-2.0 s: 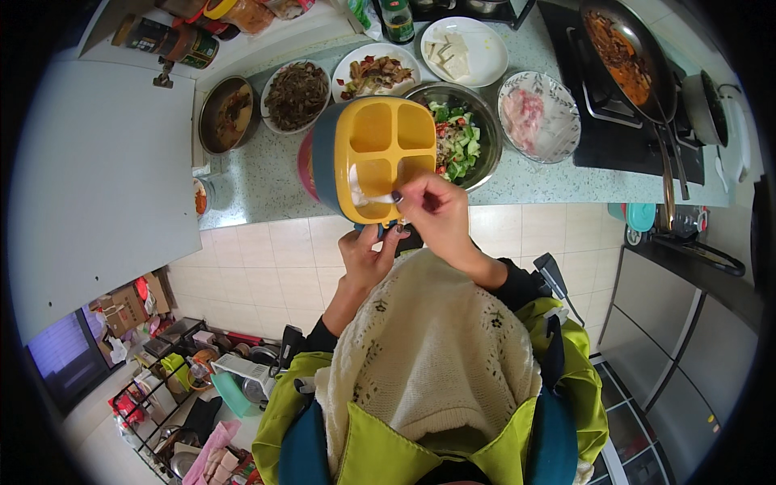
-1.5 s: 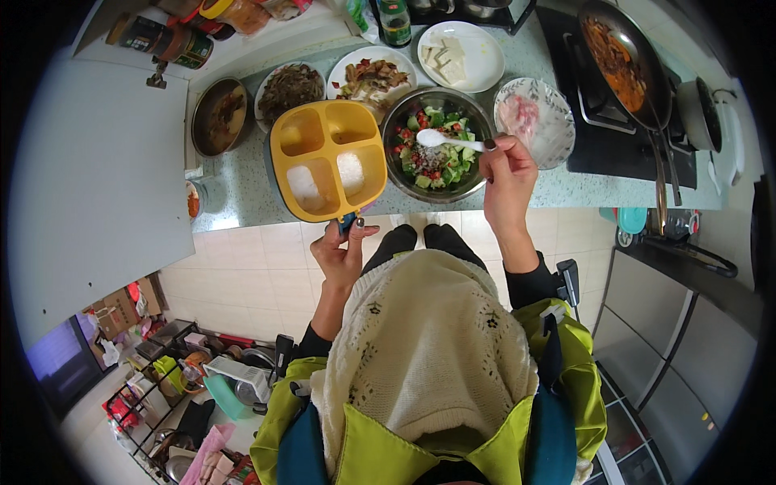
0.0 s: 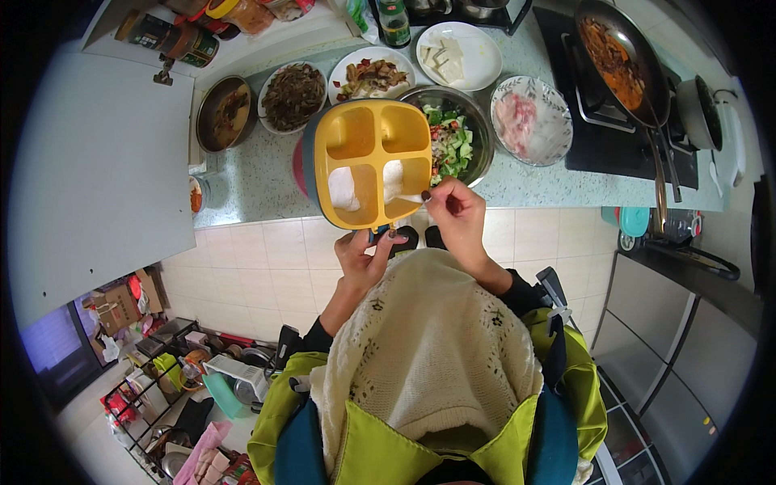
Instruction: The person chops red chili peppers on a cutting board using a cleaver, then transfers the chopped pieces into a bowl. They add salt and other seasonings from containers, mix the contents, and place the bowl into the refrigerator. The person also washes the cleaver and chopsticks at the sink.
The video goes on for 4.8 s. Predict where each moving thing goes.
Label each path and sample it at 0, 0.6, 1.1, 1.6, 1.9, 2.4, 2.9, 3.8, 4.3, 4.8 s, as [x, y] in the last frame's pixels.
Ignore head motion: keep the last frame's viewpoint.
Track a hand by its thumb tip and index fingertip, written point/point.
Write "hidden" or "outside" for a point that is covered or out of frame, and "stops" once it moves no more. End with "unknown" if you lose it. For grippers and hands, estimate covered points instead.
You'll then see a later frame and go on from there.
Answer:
yellow four-compartment seasoning box: [371, 162] [344, 168] [368, 169] [350, 157] [347, 167] [250, 188] [241, 177] stops
small white spoon: [407, 196] [500, 148] [399, 190] [436, 148] [483, 172] [284, 191] hidden hidden hidden hidden
left hand: [387, 231]/[385, 230] [369, 231]/[366, 238] [382, 233]/[380, 229] [373, 222]/[373, 224] [371, 230]/[371, 229] [285, 237]/[289, 240] [265, 212]/[272, 213] [323, 230]/[310, 222] [330, 230]/[326, 223] [320, 231]/[316, 223]
right hand: [425, 198]/[433, 202] [513, 155]/[516, 160] [416, 196]/[421, 196] [469, 147]/[469, 150] [488, 172]/[493, 174] [435, 48]/[427, 37] [429, 9]/[429, 3] unknown

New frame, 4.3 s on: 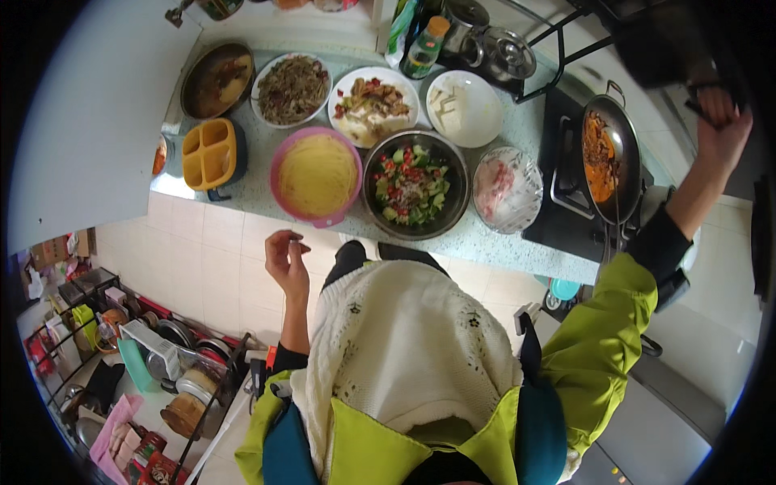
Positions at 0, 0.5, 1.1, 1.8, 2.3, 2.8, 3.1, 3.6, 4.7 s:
dark glass sauce dispenser with handle: [667, 51] [502, 232] [509, 230] [493, 221] [620, 95] outside outside hidden hidden
green bottle with red cap: outside outside outside outside outside outside outside hidden [478, 247]
left hand: [292, 240]/[289, 232] [281, 237]/[279, 229] [278, 242]/[276, 234] [285, 237]/[283, 230] [285, 230]/[284, 223] [270, 253]/[269, 248] [281, 240]/[283, 236] [268, 209]/[267, 202] [483, 180]/[503, 180]

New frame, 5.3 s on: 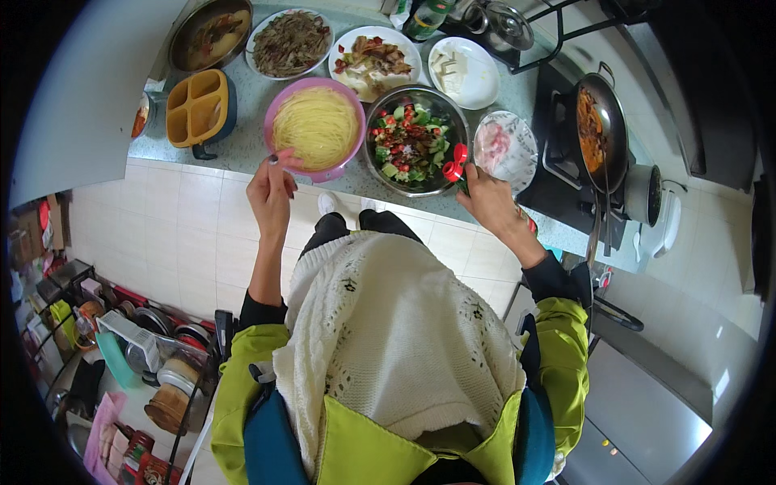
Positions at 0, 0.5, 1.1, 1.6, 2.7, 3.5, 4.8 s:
green bottle with red cap: [487, 198] [488, 188] [501, 184] [495, 196] [504, 187] hidden hidden
left hand: [276, 159]/[293, 154] [266, 174]/[283, 170] [271, 174]/[287, 171] [273, 171]/[290, 171] [275, 165]/[290, 170] [249, 186]/[264, 180] [380, 184]/[379, 178]
right hand: [461, 193]/[472, 175] [457, 184]/[467, 163] [476, 176]/[488, 160] [472, 187]/[484, 170] [481, 179]/[494, 156] unknown

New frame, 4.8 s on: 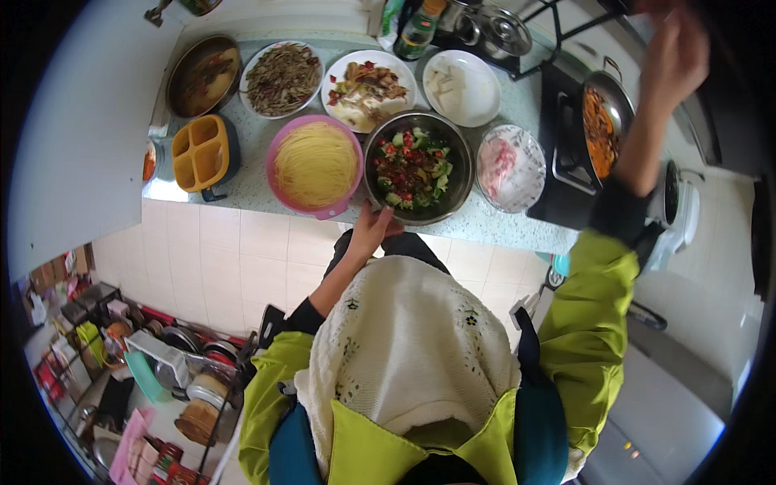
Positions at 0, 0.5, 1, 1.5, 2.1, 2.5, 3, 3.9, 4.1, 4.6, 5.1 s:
steel bowl of cucumber salad: [418, 167] [438, 184] [449, 172] [470, 214] [495, 334] [531, 381] [548, 398] [590, 380] [586, 381] [577, 376] [570, 370]
silver refrigerator door: [673, 406] [673, 406] [673, 406] [673, 406] [673, 406] [673, 406] [673, 406] [673, 406] [628, 415] [636, 400] [661, 317]
left hand: [386, 211]/[385, 204] [387, 220]/[392, 211] [390, 210]/[394, 195] [407, 235]/[414, 223] [464, 314]/[469, 309] [514, 363]/[516, 360] [542, 382]/[541, 381] [583, 379]/[581, 377] [575, 383]/[573, 382] [561, 386]/[559, 383] [553, 384]/[552, 379]

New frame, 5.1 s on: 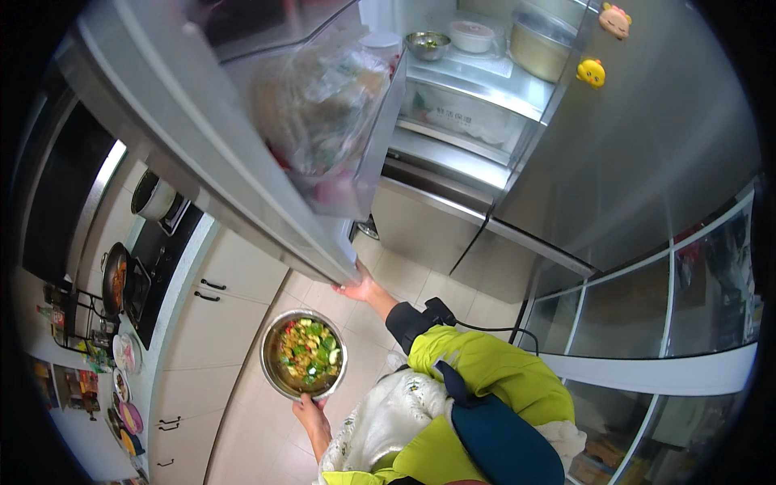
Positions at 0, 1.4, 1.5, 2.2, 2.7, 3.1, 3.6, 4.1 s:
steel bowl of cucumber salad: [303, 354] [325, 340] [323, 338] [321, 367] [306, 379] [262, 393] [223, 404] [198, 398]
silver refrigerator door: [230, 145] [131, 224] [131, 224] [131, 224] [131, 224] [131, 224] [183, 243] [161, 295]
pinch of green herbs: [428, 44] outside outside [348, 350] [322, 351] hidden hidden hidden
left hand: [306, 393]/[305, 387] [317, 381]/[321, 375] [313, 376]/[317, 370] [307, 399]/[313, 391] [305, 413]/[310, 407] [271, 427]/[270, 418] [228, 433]/[228, 425] [207, 426]/[208, 418]
right hand: [354, 254]/[337, 263] outside [348, 3]/outside [305, 380]/[296, 376] [297, 390]/[289, 389] [202, 338]/[195, 328] [224, 304]/[213, 282] [209, 385]/[214, 383]

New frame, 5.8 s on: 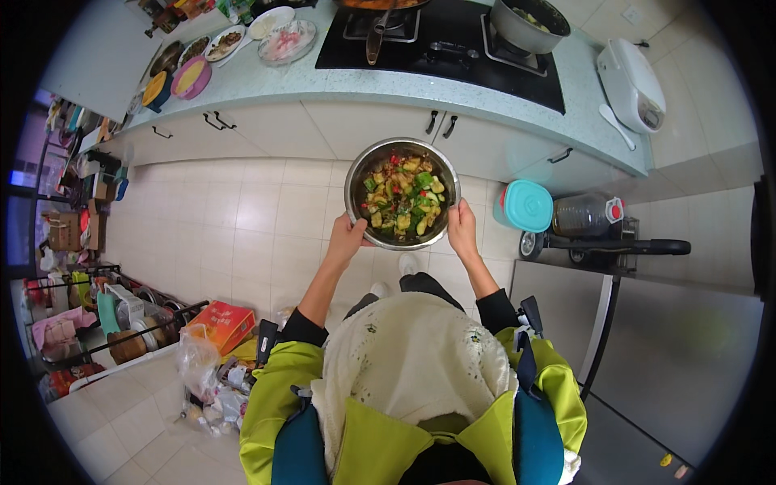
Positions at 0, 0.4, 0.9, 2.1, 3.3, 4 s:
steel bowl of cucumber salad: [403, 194] [402, 203] [410, 209] [414, 196] [394, 194] [345, 189]
left hand: [364, 220]/[369, 213] [366, 229]/[371, 222] [372, 233]/[377, 226] [369, 229]/[374, 220] [361, 230]/[368, 226] [306, 227]/[314, 219]
right hand: [453, 202]/[451, 201] [453, 212]/[451, 212] [459, 217]/[456, 216] [468, 215]/[464, 211] [450, 209]/[449, 213] [391, 188]/[388, 189]

